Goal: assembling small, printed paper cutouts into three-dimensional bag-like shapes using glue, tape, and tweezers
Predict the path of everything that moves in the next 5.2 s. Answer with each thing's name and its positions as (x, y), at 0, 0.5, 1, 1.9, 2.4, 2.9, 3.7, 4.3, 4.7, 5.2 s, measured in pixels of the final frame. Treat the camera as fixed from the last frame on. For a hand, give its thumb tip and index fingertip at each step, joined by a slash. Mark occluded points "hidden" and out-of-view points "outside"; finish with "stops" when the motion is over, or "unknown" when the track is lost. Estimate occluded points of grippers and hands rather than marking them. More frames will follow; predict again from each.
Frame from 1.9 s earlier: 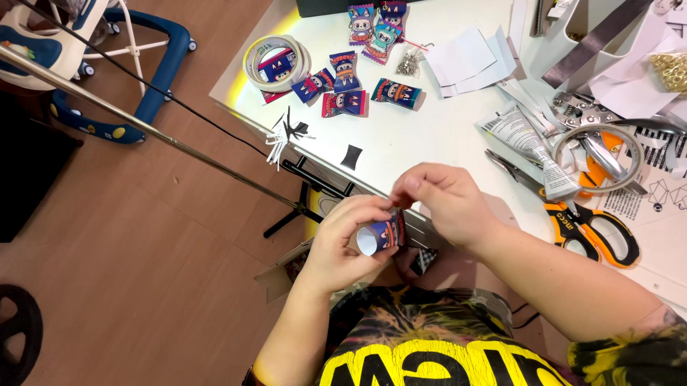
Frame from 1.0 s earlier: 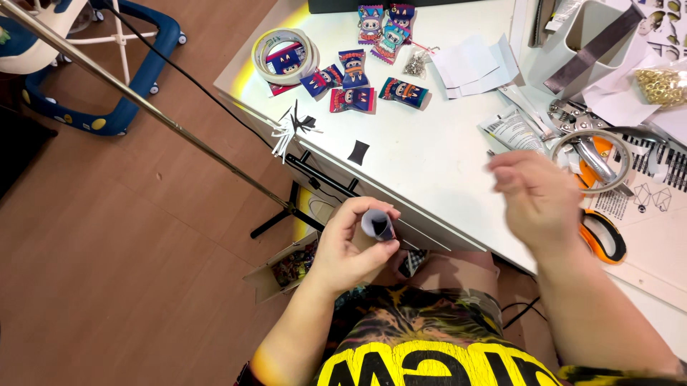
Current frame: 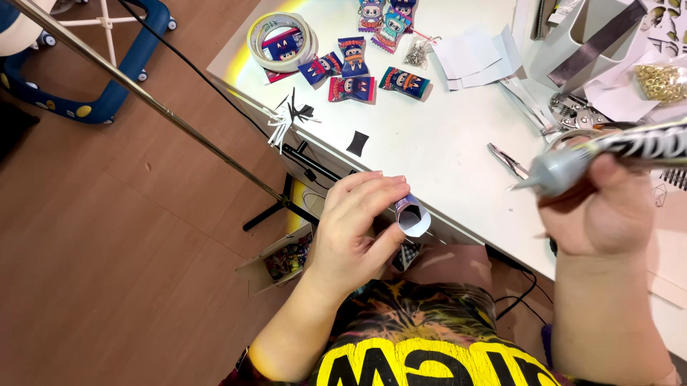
purple and red printed paper pouch: (411, 216) (416, 217) (432, 221) (442, 213) (438, 210) (437, 209) (433, 213) (442, 224) (439, 221) (443, 213)
E7000 glue tube: (623, 150) (591, 272) (592, 274) (602, 268) (607, 268) (600, 247) (595, 242) (595, 246) (590, 247) (595, 261)
left hand: (408, 220)/(404, 190) (411, 217)/(405, 196) (413, 221)/(422, 203) (421, 207)/(432, 198) (416, 206)/(425, 193) (417, 205)/(426, 193) (431, 225)/(427, 198) (448, 247)/(445, 208) (444, 243)/(439, 204) (446, 219)/(440, 194)
right hand: (602, 162)/(593, 147) (558, 277)/(594, 254) (516, 261)/(554, 240) (514, 227)/(522, 219) (522, 220)/(542, 224) (519, 198)/(537, 202) (517, 200)/(533, 201) (518, 206)/(532, 208) (515, 210)/(523, 201) (514, 229)/(546, 229)

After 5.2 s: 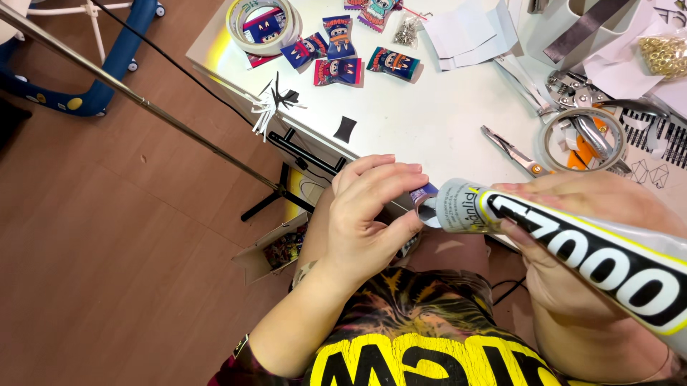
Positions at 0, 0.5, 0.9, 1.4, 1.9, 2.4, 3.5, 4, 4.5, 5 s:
purple and red printed paper pouch: (425, 200) (419, 200) (424, 201) (427, 203) (434, 199) (430, 197) (437, 205) (437, 198) (434, 182) (428, 183)
E7000 glue tube: (574, 250) (571, 263) (580, 256) (587, 245) (585, 233) (575, 241) (583, 226) (587, 232) (581, 206) (580, 186)
left hand: (429, 207)/(420, 181) (415, 194)/(415, 182) (424, 202)/(414, 185) (406, 190)/(412, 188) (409, 194)/(417, 183) (406, 194)/(414, 182) (446, 225)/(438, 189) (435, 198)/(430, 179) (418, 182)/(418, 166) (438, 203)/(429, 167)
right hand: (498, 216)/(531, 215) (488, 232)/(525, 228) (509, 222)/(525, 236) (521, 213)/(535, 251) (535, 199)/(536, 220) (528, 198)/(532, 202) (525, 196)/(536, 209) (530, 211)/(550, 229) (531, 173)/(543, 176) (524, 157)/(542, 161)

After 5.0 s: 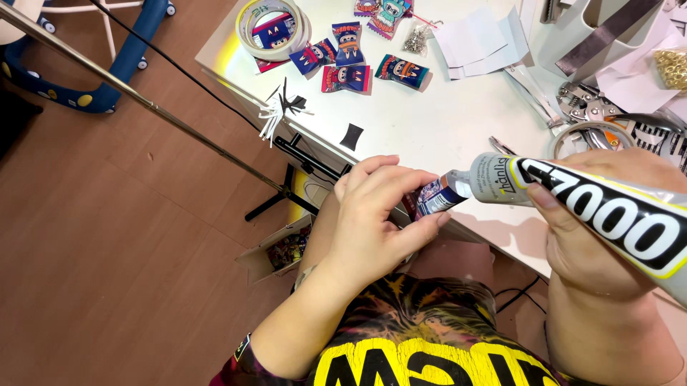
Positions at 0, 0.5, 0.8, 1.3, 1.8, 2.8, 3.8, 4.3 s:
purple and red printed paper pouch: (435, 197) (449, 199) (438, 175) (453, 111) (445, 98) stops
E7000 glue tube: (590, 206) (604, 169) (630, 102) (570, 111) (555, 114) (520, 117) (517, 117) (520, 129)
teal and navy printed paper pouch: (403, 71) (403, 71) (403, 71) (403, 71) (414, 97) (454, 183) (444, 178) (417, 154)
left hand: (443, 217)/(435, 181) (451, 224)/(447, 186) (444, 194)/(437, 161) (445, 125)/(438, 107) (411, 79)/(431, 54) (430, 167)/(444, 159) (424, 191)/(435, 165) (373, 155)/(362, 126)
right hand: (533, 174)/(551, 179) (563, 158)/(606, 158) (594, 132)/(597, 102) (579, 139)/(557, 125) (566, 140)/(561, 131) (523, 138)/(544, 121) (512, 136)/(541, 125) (566, 106)/(577, 95)

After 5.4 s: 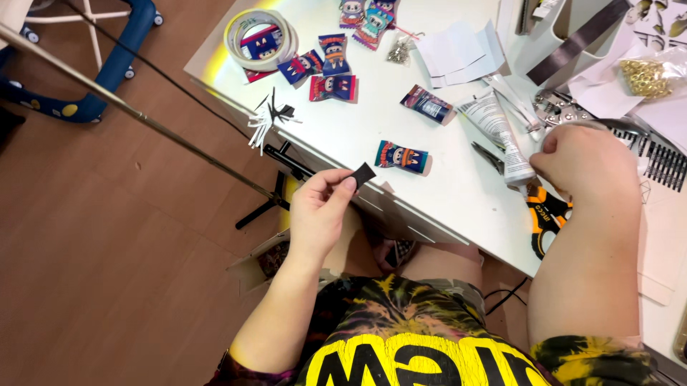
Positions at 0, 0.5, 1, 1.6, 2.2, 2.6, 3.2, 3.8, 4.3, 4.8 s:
small black paper cutout: (361, 176) (385, 189) (434, 222) (435, 234) (439, 250) (435, 248) (423, 233) (412, 204) (420, 212) (420, 210)
thin roll of white tape: (574, 134) (597, 118) (488, 181) (479, 183) (488, 196) (489, 196) (487, 199) (525, 181) (491, 185) (490, 195)
left hand: (351, 182)/(353, 174) (373, 196)/(375, 187) (420, 225)/(425, 216) (418, 232)/(423, 227) (425, 246)/(431, 240) (421, 243)/(428, 239) (407, 228)/(413, 224) (402, 211)/(406, 199) (407, 213)/(421, 198) (420, 225)/(421, 202)
right hand: (547, 164)/(545, 166) (651, 115)/(636, 124) (527, 223)/(523, 186) (440, 209)/(451, 188) (477, 219)/(450, 184) (465, 213)/(459, 198) (464, 212)/(454, 201) (456, 205)/(479, 193) (436, 213)/(454, 198) (423, 212)/(439, 211)

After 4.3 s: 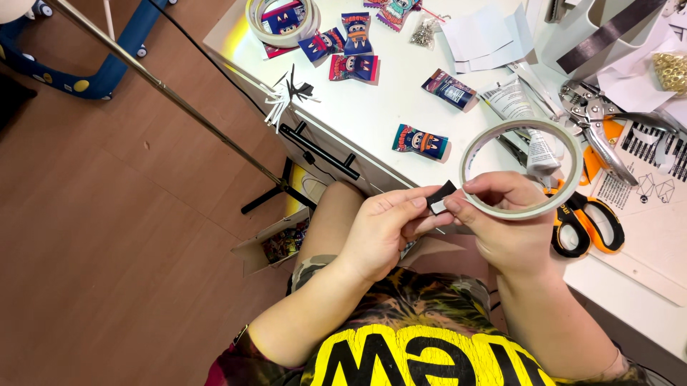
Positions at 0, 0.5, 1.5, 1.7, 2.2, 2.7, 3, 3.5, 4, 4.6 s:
small black paper cutout: (440, 197) (440, 195) (436, 206) (440, 205) (441, 205) (408, 185) (418, 192) (445, 205) (446, 205) (455, 199)
thin roll of white tape: (521, 169) (523, 176) (496, 157) (502, 163) (517, 171) (604, 156) (645, 146) (621, 168) stops
left hand: (426, 197)/(440, 184) (437, 211)/(439, 188) (459, 216)/(456, 207) (444, 210)/(440, 202) (440, 204)/(445, 202) (404, 184)/(413, 175) (414, 193)/(407, 160) (436, 207)/(442, 201) (442, 208)/(450, 207) (449, 203)/(456, 198)
right hand: (456, 199)/(476, 185) (444, 197)/(462, 195) (454, 201)/(467, 191) (468, 203)/(467, 189) (449, 204)/(460, 189) (547, 185)/(538, 172) (588, 152)/(609, 179) (469, 208)/(465, 194) (452, 212)/(450, 202) (474, 201)/(498, 150)

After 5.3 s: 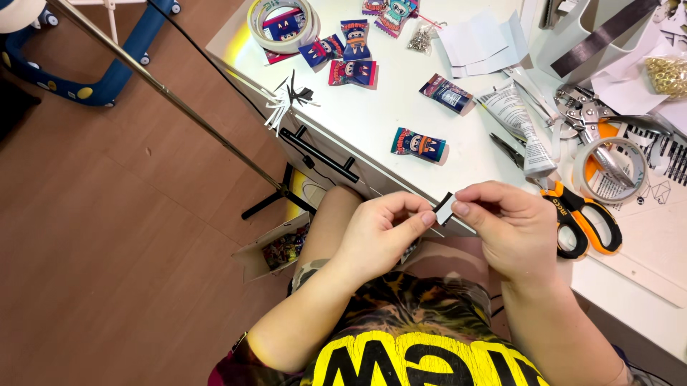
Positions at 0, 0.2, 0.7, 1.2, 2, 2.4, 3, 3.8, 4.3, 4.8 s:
teal and navy printed paper pouch: (419, 145) (419, 145) (419, 145) (419, 145) (419, 145) (419, 145) (419, 145) (422, 148) (416, 252) (423, 263)
small black paper cutout: (444, 209) (433, 193) (439, 204) (435, 211) (427, 204) (446, 214) (450, 220) (509, 196) (462, 287) (448, 283)
left hand: (430, 215)/(433, 215) (417, 199)/(421, 201) (431, 216)/(435, 216) (427, 222)/(428, 226) (410, 209)/(414, 214) (427, 217)/(429, 225) (436, 222)/(435, 232) (414, 164)/(415, 140) (394, 270)/(431, 243) (401, 280)/(436, 256)
right hand: (453, 201)/(462, 194) (449, 209)/(461, 197) (442, 214)/(442, 217) (442, 223)/(439, 227) (640, 144)/(657, 126) (479, 224)/(459, 190) (501, 203)/(480, 185) (528, 201)/(532, 199) (505, 301)/(495, 291) (466, 303)/(469, 284)

